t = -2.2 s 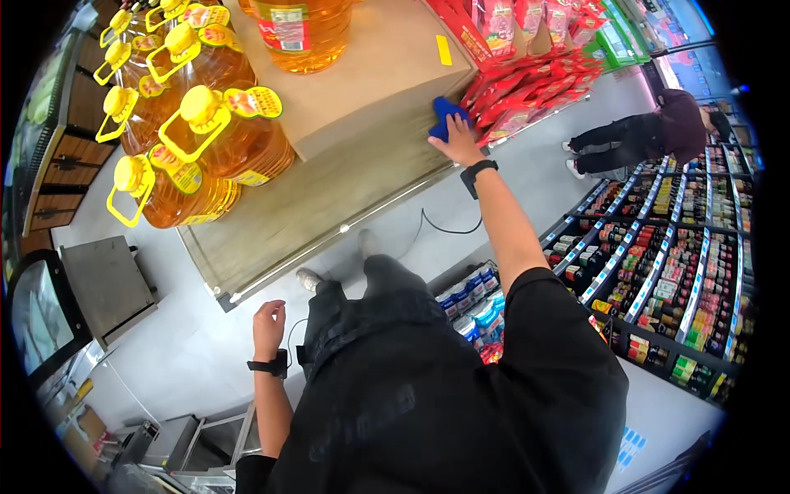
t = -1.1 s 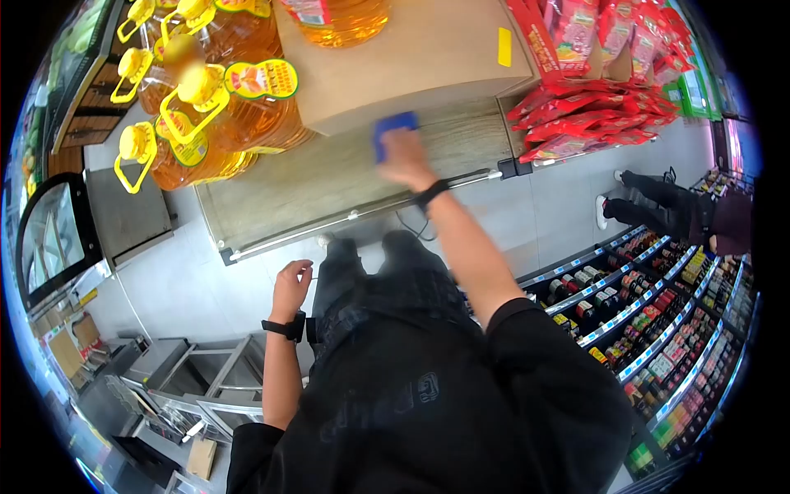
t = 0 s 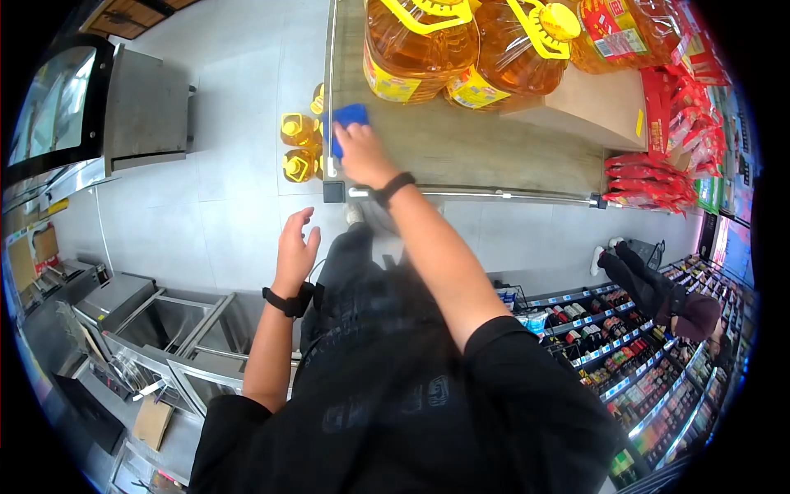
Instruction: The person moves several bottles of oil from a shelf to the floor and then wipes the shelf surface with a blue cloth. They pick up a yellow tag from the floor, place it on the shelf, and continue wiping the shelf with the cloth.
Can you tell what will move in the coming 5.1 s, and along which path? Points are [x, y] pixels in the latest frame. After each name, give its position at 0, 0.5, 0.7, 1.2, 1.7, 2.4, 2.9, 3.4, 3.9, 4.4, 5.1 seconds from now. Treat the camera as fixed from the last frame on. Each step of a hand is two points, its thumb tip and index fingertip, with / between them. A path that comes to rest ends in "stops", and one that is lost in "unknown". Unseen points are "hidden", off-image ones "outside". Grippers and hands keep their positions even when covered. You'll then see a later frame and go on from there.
blue cleaning cloth: [349, 126] [462, 161] [372, 161] [497, 168] [520, 153] [560, 176] [564, 181] [604, 176] [610, 198] [601, 216] [581, 223]
left hand: [316, 231]/[312, 211] [310, 233]/[312, 220] [303, 239]/[305, 227] [352, 224]/[354, 214] [443, 227]/[443, 217] [486, 224]/[485, 215] [498, 221]/[497, 211] [516, 226]/[514, 217] [515, 224]/[514, 213] [523, 217]/[524, 208] [733, 348]/[737, 347]
right hand: [349, 151]/[338, 127] [442, 170]/[448, 166] [359, 181]/[359, 178] [496, 182]/[497, 179] [517, 165]/[520, 159] [563, 185]/[564, 186] [562, 194]/[564, 191] [604, 191]/[603, 187] [600, 212]/[609, 196] [596, 230]/[602, 217] [581, 230]/[583, 225]

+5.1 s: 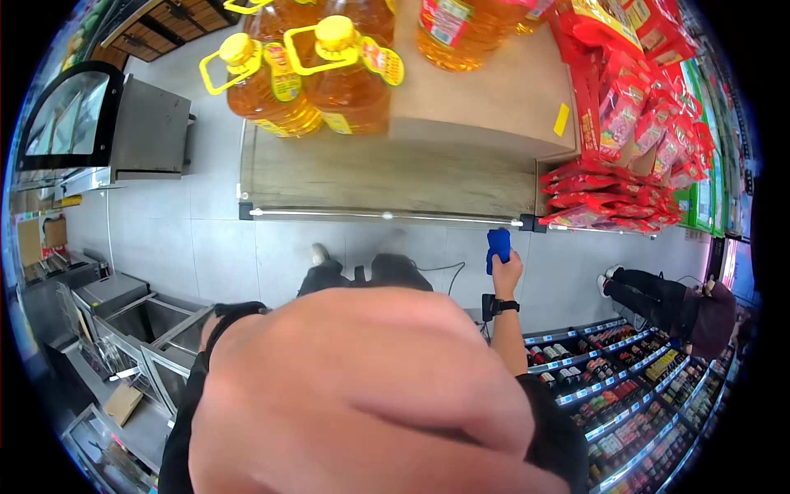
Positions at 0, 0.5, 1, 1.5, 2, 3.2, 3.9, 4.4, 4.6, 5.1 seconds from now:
blue cleaning cloth: [499, 247] [446, 251] [325, 265] [146, 260] [161, 263] [92, 294] [67, 309] [67, 296] [57, 300] [81, 282]
right hand: [497, 255]/[502, 249] [446, 260]/[451, 253] [330, 282]/[327, 262] [155, 270]/[152, 228] [188, 278]/[199, 234] [80, 277]/[83, 265] [59, 293]/[58, 291] [51, 279]/[50, 274] [40, 289]/[38, 279] [71, 242]/[70, 213]

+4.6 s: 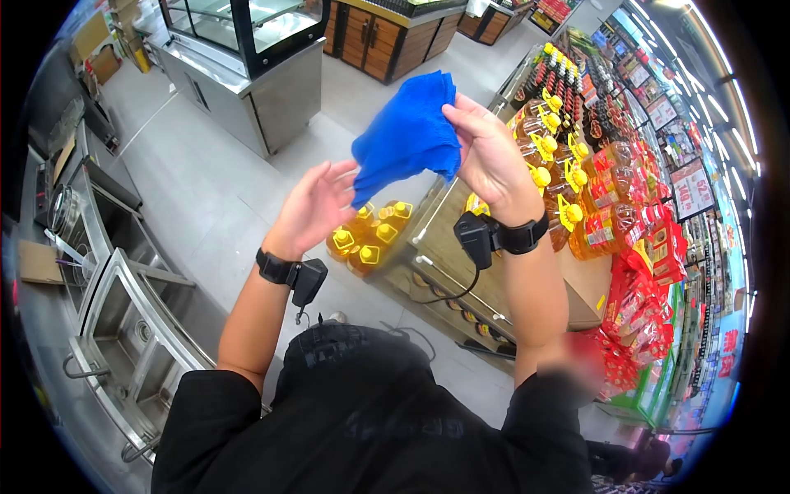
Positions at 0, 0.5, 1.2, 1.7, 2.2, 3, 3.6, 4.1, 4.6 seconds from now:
blue cleaning cloth: [407, 136] [405, 166] [377, 165] [406, 173] [432, 146] [411, 140] [367, 181] [373, 161] [375, 137]
left hand: [325, 163]/[354, 160] [347, 132]/[387, 132] [356, 163]/[373, 134] [369, 181]/[371, 159] [423, 195]/[407, 150] [377, 155]/[372, 151] [365, 138]/[374, 137] [348, 148]/[352, 148] [241, 90]/[242, 78]
right hand: [447, 105]/[425, 88] [471, 148]/[469, 129] [392, 201]/[396, 187] [450, 116]/[449, 123] [459, 87]/[458, 94] [469, 82]/[463, 92] [385, 143]/[397, 138] [408, 145]/[412, 144] [512, 120]/[507, 104]

